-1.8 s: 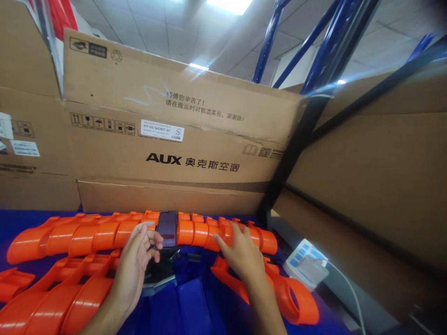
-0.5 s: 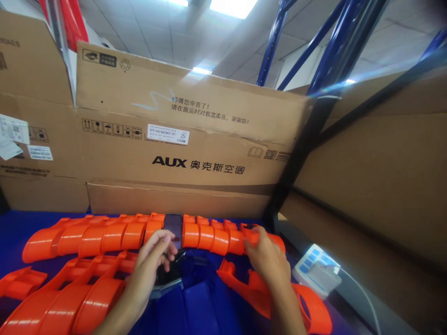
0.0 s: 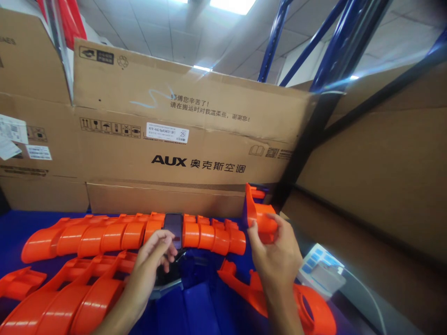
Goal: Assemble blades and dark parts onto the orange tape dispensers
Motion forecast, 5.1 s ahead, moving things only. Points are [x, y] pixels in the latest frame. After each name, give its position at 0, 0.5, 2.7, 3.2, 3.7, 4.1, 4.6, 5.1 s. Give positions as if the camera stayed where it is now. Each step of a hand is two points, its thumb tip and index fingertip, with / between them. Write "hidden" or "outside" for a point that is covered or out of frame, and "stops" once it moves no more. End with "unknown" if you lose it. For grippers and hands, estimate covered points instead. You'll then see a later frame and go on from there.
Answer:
orange tape dispenser: [261, 217] [184, 248] [158, 290] [158, 292] [158, 294] [158, 295] [165, 301] [163, 302]
dark blue plastic guard: hidden hidden [173, 227] [173, 227] [172, 227] [172, 228] [182, 248] [182, 247]
black roller: hidden hidden hidden hidden hidden [167, 223] [172, 241] [171, 241]
left hand: [171, 234]/[174, 237] [166, 232]/[169, 225] [161, 227]/[168, 219] unknown
right hand: [257, 222]/[268, 214] [186, 270]/[194, 243] [181, 254]/[179, 248] [173, 281]/[168, 280] [160, 288]/[154, 295] [186, 247]/[185, 230] [185, 253]/[182, 237] [185, 255]/[180, 235]

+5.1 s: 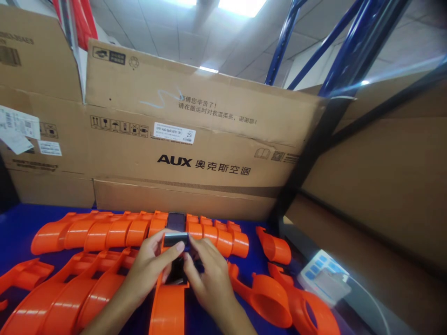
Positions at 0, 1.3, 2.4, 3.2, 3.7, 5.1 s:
orange tape dispenser: [168, 300] [169, 306] [164, 306] [163, 305] [160, 305] [170, 310]
black roller: [175, 240] [177, 245] [178, 244] [194, 244] [196, 261] hidden
silver metal blade: [176, 234] [177, 239] [177, 238] [177, 236] [175, 234] [187, 244]
left hand: [184, 241]/[182, 241] [182, 239]/[182, 244] [180, 239]/[181, 246] [175, 233]/[178, 239] [174, 233]/[178, 232] [186, 247]/[183, 244]
right hand: [189, 254]/[185, 235] [191, 256]/[187, 242] [205, 251]/[199, 253] [202, 247]/[198, 239] [188, 260]/[186, 256] [194, 245]/[191, 247]

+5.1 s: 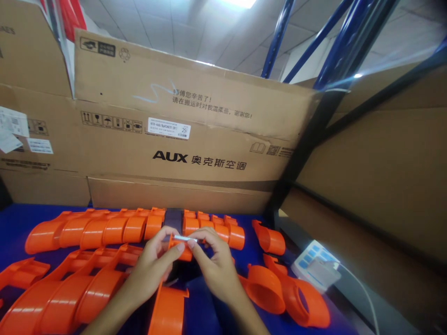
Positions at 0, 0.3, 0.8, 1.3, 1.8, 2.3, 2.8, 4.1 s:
orange tape dispenser: [168, 301] [163, 298] [156, 296] [168, 288] [187, 243] [261, 224] [254, 232] [252, 242]
silver metal blade: [184, 238] [191, 235] [197, 266] stops
left hand: [183, 241]/[180, 238] [176, 234]/[175, 234] [170, 229]/[169, 232] [163, 222]/[165, 222] [156, 219]/[155, 211] [167, 223]/[166, 219] [179, 239]/[177, 250] [180, 238]/[179, 249]
right hand: [191, 238]/[188, 241] [199, 233]/[197, 237] [206, 259]/[201, 262] [203, 238]/[199, 239] [192, 256]/[193, 223] [254, 218]/[267, 216] [251, 227]/[261, 222] [268, 234]/[271, 228]

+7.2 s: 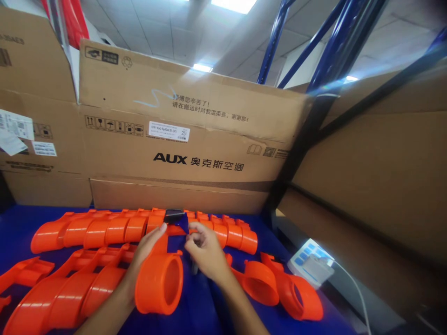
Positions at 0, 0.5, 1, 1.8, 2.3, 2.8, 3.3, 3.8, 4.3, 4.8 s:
orange tape dispenser: [160, 280] [153, 281] [156, 282] [175, 289] [165, 285] [170, 287] [167, 286] [173, 289] [170, 290] [159, 290]
dark blue plastic guard: [181, 226] [179, 225] [179, 226] [187, 241] [178, 228] [182, 234] [181, 233] [187, 239] [186, 239] [203, 224]
black roller: [175, 219] [173, 218] [174, 221] [178, 234] [172, 227] [173, 229] [172, 228] [176, 234] [174, 234] [171, 231]
right hand: [186, 242]/[185, 236] [200, 255]/[199, 256] [202, 262]/[197, 262] [189, 244]/[186, 234] [186, 242]/[182, 229] [191, 242]/[185, 241] [188, 242]/[182, 234] [189, 242]/[185, 241] [188, 240]/[184, 240] [205, 220]/[200, 227]

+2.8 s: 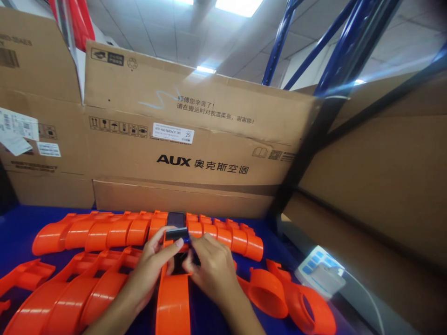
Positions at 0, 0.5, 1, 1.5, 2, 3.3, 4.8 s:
orange tape dispenser: [172, 296] [169, 295] [176, 299] [173, 300] [162, 300] [170, 301] [162, 299]
dark blue plastic guard: [185, 239] [185, 238] [190, 245] [190, 245] [207, 229] hidden hidden
left hand: [183, 238]/[181, 231] [182, 237]/[179, 231] [183, 238]/[183, 242] [180, 236]/[182, 235] [175, 232]/[176, 232] [182, 237]/[182, 238] [174, 230]/[176, 230]
right hand: [195, 248]/[188, 247] [191, 248]/[185, 240] [192, 249]/[189, 247] [192, 246]/[187, 246] [209, 225]/[204, 232] [188, 245]/[184, 229] [195, 238]/[188, 236]

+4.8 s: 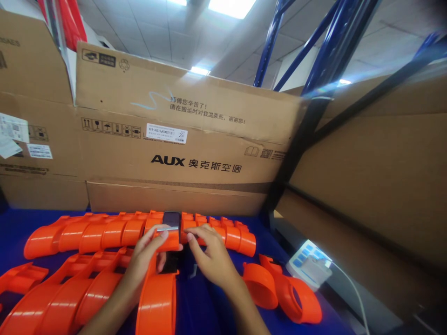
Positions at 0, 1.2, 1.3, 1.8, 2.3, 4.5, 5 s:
orange tape dispenser: [157, 295] [150, 289] [147, 282] [150, 285] [165, 251] [261, 237] [261, 237]
orange tape dispenser: [296, 297] [296, 297] [296, 297] [296, 297] [296, 297] [293, 295] [298, 283]
silver metal blade: [169, 228] [199, 222] [200, 227] [184, 263] [166, 287] stops
left hand: [169, 228]/[171, 229] [159, 223]/[165, 227] [152, 220]/[162, 226] [153, 220]/[160, 225] [139, 219]/[140, 214] [168, 230]/[169, 226] [172, 233]/[173, 230]
right hand: [190, 235]/[183, 234] [206, 222]/[204, 224] [208, 224]/[206, 229] [192, 255]/[183, 256] [170, 299]/[173, 236] [278, 264]/[276, 256] [293, 260]/[293, 273]

